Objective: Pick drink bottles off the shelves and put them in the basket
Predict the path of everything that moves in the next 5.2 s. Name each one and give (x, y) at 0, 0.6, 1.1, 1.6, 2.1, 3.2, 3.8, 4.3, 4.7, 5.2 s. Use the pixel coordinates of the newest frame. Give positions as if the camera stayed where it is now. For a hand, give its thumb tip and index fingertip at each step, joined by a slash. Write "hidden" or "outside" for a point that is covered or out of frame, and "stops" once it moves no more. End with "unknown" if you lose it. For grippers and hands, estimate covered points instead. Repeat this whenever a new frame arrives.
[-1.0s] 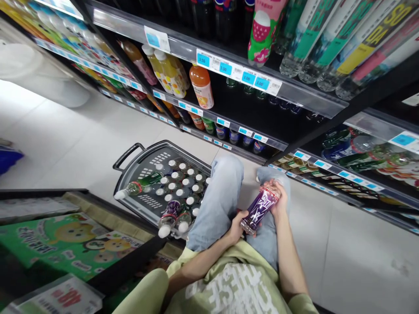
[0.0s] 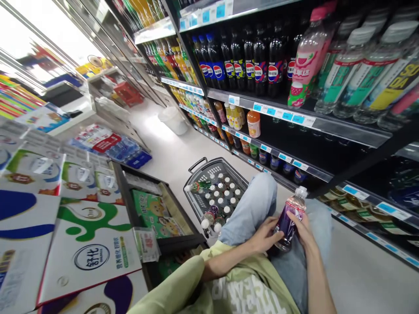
purple soda bottle: (290, 220) (278, 223) (268, 223) (268, 216) (259, 212) (205, 199) (207, 202) (212, 209) (213, 208) (204, 196)
left hand: (285, 234)/(287, 224) (287, 202)/(291, 193) (267, 223)/(271, 216) (253, 226)/(260, 225) (227, 219)/(236, 217) (196, 202)/(199, 199) (200, 202)/(201, 202) (206, 211)/(206, 208) (212, 200)/(212, 200) (272, 173)/(272, 173)
right hand: (285, 212)/(287, 206) (271, 218)/(274, 209) (265, 231)/(265, 218) (271, 222)/(268, 209) (269, 219)/(274, 203) (284, 207)/(283, 207) (281, 207)/(282, 207) (282, 207)/(283, 207) (281, 206)/(280, 206) (279, 201)/(279, 203)

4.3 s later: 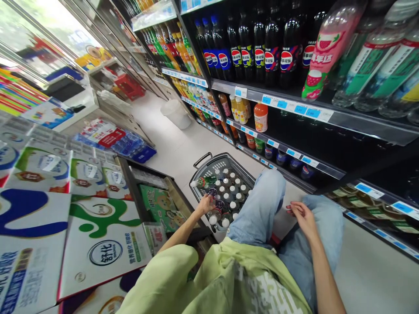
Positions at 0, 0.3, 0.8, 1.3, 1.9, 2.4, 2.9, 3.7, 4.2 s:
purple soda bottle: (218, 203) (219, 203) (210, 193) stops
clear bottle with teal label: (368, 61) (368, 61) (368, 61) (368, 61) (356, 67) (357, 99) (324, 199) (316, 204) (322, 209)
left hand: (212, 206)/(212, 203) (218, 196)/(219, 196) (281, 170)/(280, 170) (290, 168)/(288, 167) (287, 165)/(291, 167) (286, 167)/(292, 167) (297, 211)/(303, 186) unknown
right hand: (292, 205)/(291, 204) (291, 204)/(289, 204) (288, 199)/(287, 200) (305, 179)/(307, 177) (355, 39)/(386, 6) (352, 84)/(371, 89) (344, 192)/(349, 195) (336, 191)/(327, 189) (348, 196)/(333, 192)

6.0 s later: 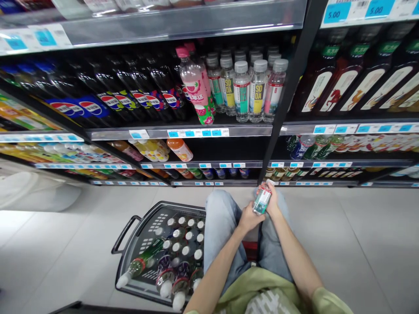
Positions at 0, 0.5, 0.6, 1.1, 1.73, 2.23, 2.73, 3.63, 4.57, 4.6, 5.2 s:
clear bottle with teal label: (263, 200) (263, 201) (267, 204) (263, 201) (262, 201) (265, 205) (259, 202) (260, 205) (255, 220) (254, 221) (254, 239)
left hand: (264, 216)/(259, 209) (267, 220)/(261, 210) (271, 222)/(267, 213) (269, 217)/(263, 211) (266, 220)/(260, 209) (273, 221)/(268, 215) (263, 217)/(257, 209) (268, 218)/(262, 209) (245, 204)/(245, 198) (245, 205)/(246, 198) (250, 228)/(248, 224)
right hand: (268, 183)/(263, 185) (269, 182)/(264, 185) (272, 182)/(266, 186) (266, 183)/(262, 187) (266, 184)/(261, 185) (269, 184)/(263, 188) (262, 183)/(259, 187) (262, 184)/(258, 187) (246, 201)/(245, 200) (246, 203)/(245, 200) (243, 225)/(238, 227)

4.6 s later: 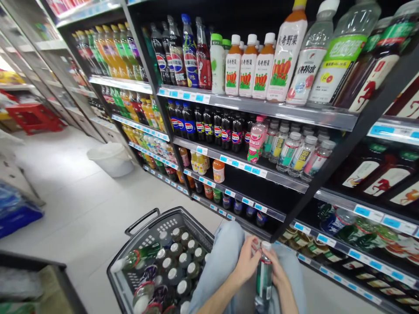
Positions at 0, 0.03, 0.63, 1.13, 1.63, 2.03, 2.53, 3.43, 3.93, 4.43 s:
clear bottle with teal label: (264, 277) (263, 279) (257, 301) (232, 269) (191, 250) (178, 284) (186, 288) (192, 298) (193, 300) (185, 294)
left hand: (260, 252)/(261, 244) (259, 252)/(262, 245) (257, 284)/(256, 277) (216, 253)/(215, 256) (172, 242)/(173, 247) (174, 269)/(172, 270) (185, 275)/(183, 273) (192, 290)/(189, 286) (190, 309)/(187, 296) (195, 266)/(196, 263)
right hand: (262, 248)/(260, 247) (261, 250)/(259, 247) (251, 274)/(243, 275) (245, 266)/(243, 276) (242, 269)/(246, 274) (242, 271)/(245, 275) (242, 273)/(245, 275) (242, 276)/(245, 277) (242, 280)/(245, 278) (238, 276)/(243, 276)

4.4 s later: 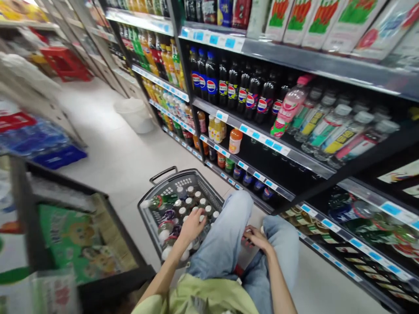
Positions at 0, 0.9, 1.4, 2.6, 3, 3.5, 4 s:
clear bottle with teal label: (324, 133) (324, 133) (324, 133) (319, 134) (287, 188) (263, 220) (218, 209)
left hand: (205, 216)/(206, 215) (235, 218)/(238, 220) (234, 216)/(236, 219) (234, 214)/(236, 217) (249, 219)/(243, 199) (239, 222)/(254, 234) (214, 215)/(220, 201)
right hand: (241, 232)/(244, 233) (251, 216)/(255, 220) (317, 142)/(327, 134) (319, 120)/(330, 117) (300, 162)/(305, 164) (275, 191)/(279, 191) (209, 199)/(223, 188)

